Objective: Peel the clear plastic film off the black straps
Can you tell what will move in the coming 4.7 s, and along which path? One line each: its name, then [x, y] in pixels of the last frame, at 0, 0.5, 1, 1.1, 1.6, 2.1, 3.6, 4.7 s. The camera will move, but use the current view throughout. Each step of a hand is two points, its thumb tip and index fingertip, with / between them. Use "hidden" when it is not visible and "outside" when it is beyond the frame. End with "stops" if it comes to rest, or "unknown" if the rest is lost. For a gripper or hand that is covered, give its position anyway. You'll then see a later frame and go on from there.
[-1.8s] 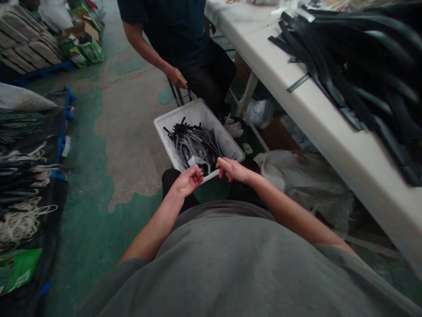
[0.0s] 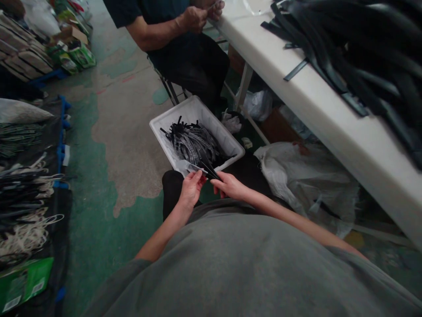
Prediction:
bunch of black straps: [211, 173] [207, 176] [232, 186] [229, 185] [213, 173] [221, 172] [231, 184] [240, 168]
clear plastic sleeve: [186, 167] [189, 169] [184, 175] [190, 175] [192, 164] [195, 162] [200, 175] [214, 173]
left hand: [200, 169]/[198, 171] [193, 173]/[192, 174] [200, 182]/[197, 182] [206, 183]/[202, 184] [210, 177]/[208, 179] [209, 174]/[207, 176] [219, 184]/[216, 185] [216, 179]/[212, 181]
right hand: [211, 182]/[214, 185] [215, 188]/[217, 189] [230, 194]/[237, 199] [227, 192]/[233, 197] [217, 182]/[223, 187] [220, 179]/[226, 186] [226, 190]/[235, 199] [232, 179]/[225, 175]

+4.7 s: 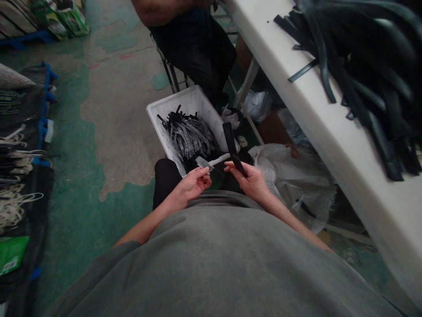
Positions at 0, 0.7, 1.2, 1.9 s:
bunch of black straps: [236, 160] [259, 191] [245, 117] [279, 157]
clear plastic sleeve: [210, 163] [202, 169] [206, 190] [221, 185]
black strap: hidden [196, 161] [204, 173] [231, 180]
left hand: [211, 169]/[206, 170] [170, 123]/[173, 119] [209, 157]/[212, 158] [218, 190]/[218, 189]
right hand: [227, 170]/[220, 166] [245, 199]/[242, 204] [233, 128]/[222, 126] [256, 166]/[246, 169]

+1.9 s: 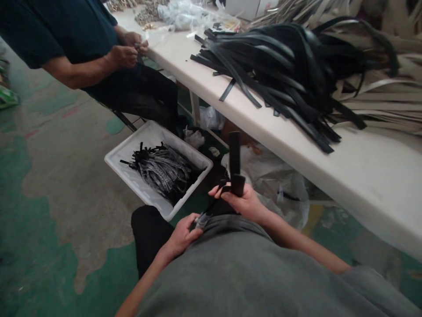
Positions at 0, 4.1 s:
bunch of black straps: [236, 176] [227, 159]
left hand: [202, 225]/[204, 222] [155, 176]/[158, 181]
right hand: [220, 194]/[214, 199] [214, 143]/[217, 145]

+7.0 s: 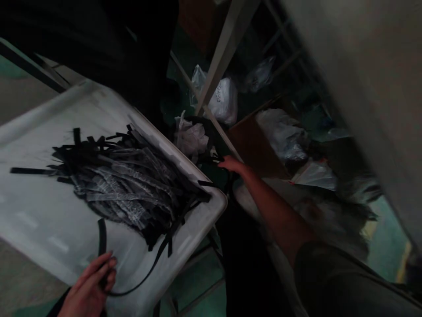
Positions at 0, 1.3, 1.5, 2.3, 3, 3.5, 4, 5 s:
bunch of black straps: [142, 282] hidden hidden hidden hidden hidden hidden outside

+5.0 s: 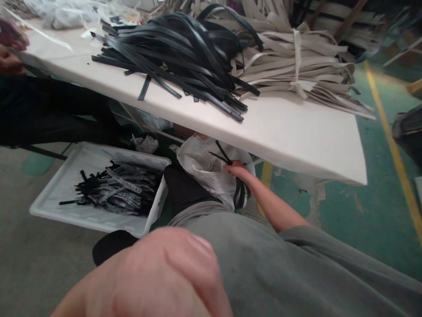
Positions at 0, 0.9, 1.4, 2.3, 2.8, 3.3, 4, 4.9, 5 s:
bunch of black straps: [231, 165] [118, 151] [104, 158] [143, 188] [148, 190] [136, 196] [143, 196] [137, 203] [138, 206]
clear plastic sleeve: hidden [115, 193] [115, 212] [97, 231] [101, 230] [110, 223] [101, 233] stops
right hand: [224, 167]/[225, 170] [105, 164]/[113, 162] [96, 171]/[100, 168] [135, 207]/[147, 205] [138, 207]/[147, 203] [129, 214]/[138, 209] [136, 212]/[146, 212] stops

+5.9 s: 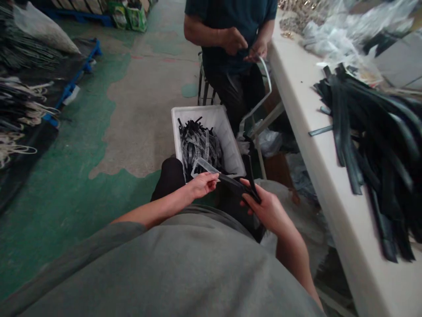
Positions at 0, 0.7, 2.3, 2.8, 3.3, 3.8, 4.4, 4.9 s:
bunch of black straps: [247, 188] [244, 181] [230, 191] [267, 189] [267, 160] [297, 188] [256, 218] [289, 240]
clear plastic sleeve: [203, 166] [211, 167] [220, 173] [207, 198] [224, 211] [226, 204] [204, 165] hidden
black strap: [228, 180] [229, 176] [233, 178] [206, 195] [225, 212] [245, 192] [204, 169] hidden
left hand: [222, 177]/[217, 177] [226, 177]/[219, 178] [219, 173]/[224, 170] [214, 142]/[216, 141] [229, 184]/[231, 181] [233, 203]/[231, 204] [209, 141]/[211, 144] [188, 149]/[187, 146]
right hand: [237, 192]/[234, 178] [234, 185]/[233, 173] [229, 190]/[223, 188] [248, 195]/[238, 188] [251, 164]/[242, 160] [273, 182]/[266, 180] [250, 220]/[245, 210] [283, 232]/[281, 237]

